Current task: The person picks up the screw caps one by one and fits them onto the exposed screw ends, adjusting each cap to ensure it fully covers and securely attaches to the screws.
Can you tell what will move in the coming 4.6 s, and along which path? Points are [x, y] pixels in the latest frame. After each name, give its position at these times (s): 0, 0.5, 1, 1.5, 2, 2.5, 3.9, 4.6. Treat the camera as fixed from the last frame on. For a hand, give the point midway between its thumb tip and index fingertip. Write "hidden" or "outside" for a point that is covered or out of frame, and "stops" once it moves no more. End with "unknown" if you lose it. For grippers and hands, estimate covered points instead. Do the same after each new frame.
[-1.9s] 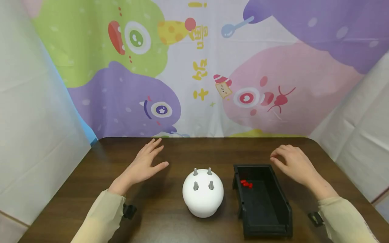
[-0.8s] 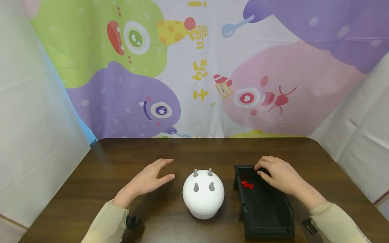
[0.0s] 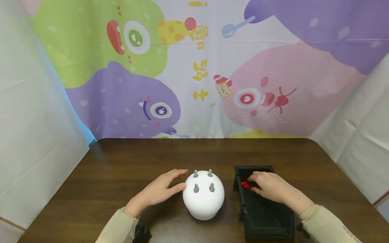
red screw cap: [252, 188] hidden hidden hidden hidden hidden [253, 183] [253, 176]
left hand: [185, 175] [191, 178] [194, 184] stops

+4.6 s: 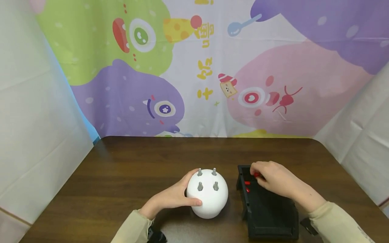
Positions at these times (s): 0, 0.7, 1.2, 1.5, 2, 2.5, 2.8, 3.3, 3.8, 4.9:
red screw cap: [257, 175] [253, 169] [251, 164] [248, 161] [248, 159] [243, 161] [239, 162] [231, 163] [227, 164] [222, 169]
right hand: [250, 175] [246, 172] [244, 166] [240, 163] [239, 161] [236, 162] [233, 161] [225, 163] [222, 165] [217, 169]

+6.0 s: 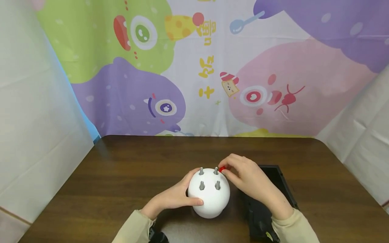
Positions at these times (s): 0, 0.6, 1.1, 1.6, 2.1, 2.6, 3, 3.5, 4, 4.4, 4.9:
red screw cap: [222, 169] [220, 168] [215, 167] [213, 162] [207, 161] [203, 163] [202, 164] [201, 165] stops
right hand: [218, 168] [216, 167] [210, 167] [208, 162] [203, 160] [200, 162] [199, 162] [198, 164] stops

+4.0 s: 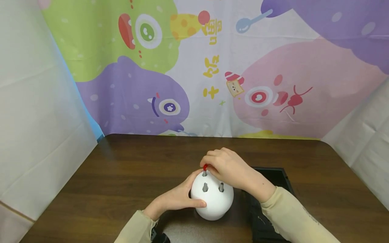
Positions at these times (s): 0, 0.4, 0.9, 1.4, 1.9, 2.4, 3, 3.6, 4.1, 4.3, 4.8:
right hand: [202, 165] [202, 166] [202, 166] [202, 168] [202, 169] [203, 165] [218, 158] [230, 160] [239, 163] [241, 163] [246, 167]

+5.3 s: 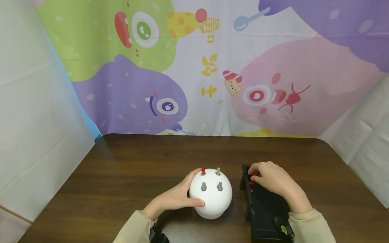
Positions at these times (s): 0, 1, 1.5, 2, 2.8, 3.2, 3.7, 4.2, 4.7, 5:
right hand: [245, 174] [248, 178] [247, 183] [249, 184] [249, 182] [248, 180] [247, 181] [246, 183] [249, 181] [250, 183]

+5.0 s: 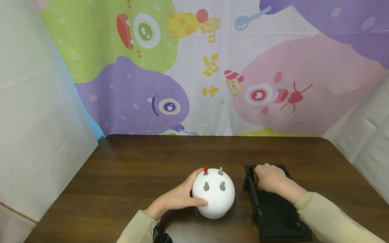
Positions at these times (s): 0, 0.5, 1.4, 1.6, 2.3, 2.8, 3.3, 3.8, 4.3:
red screw cap: hidden hidden [256, 169] [255, 167] [247, 165] [240, 166] [233, 167] [228, 166] [225, 166]
right hand: [253, 183] [251, 179] [249, 168] [247, 166] [240, 165] [234, 164] [228, 163] [224, 165] [221, 164]

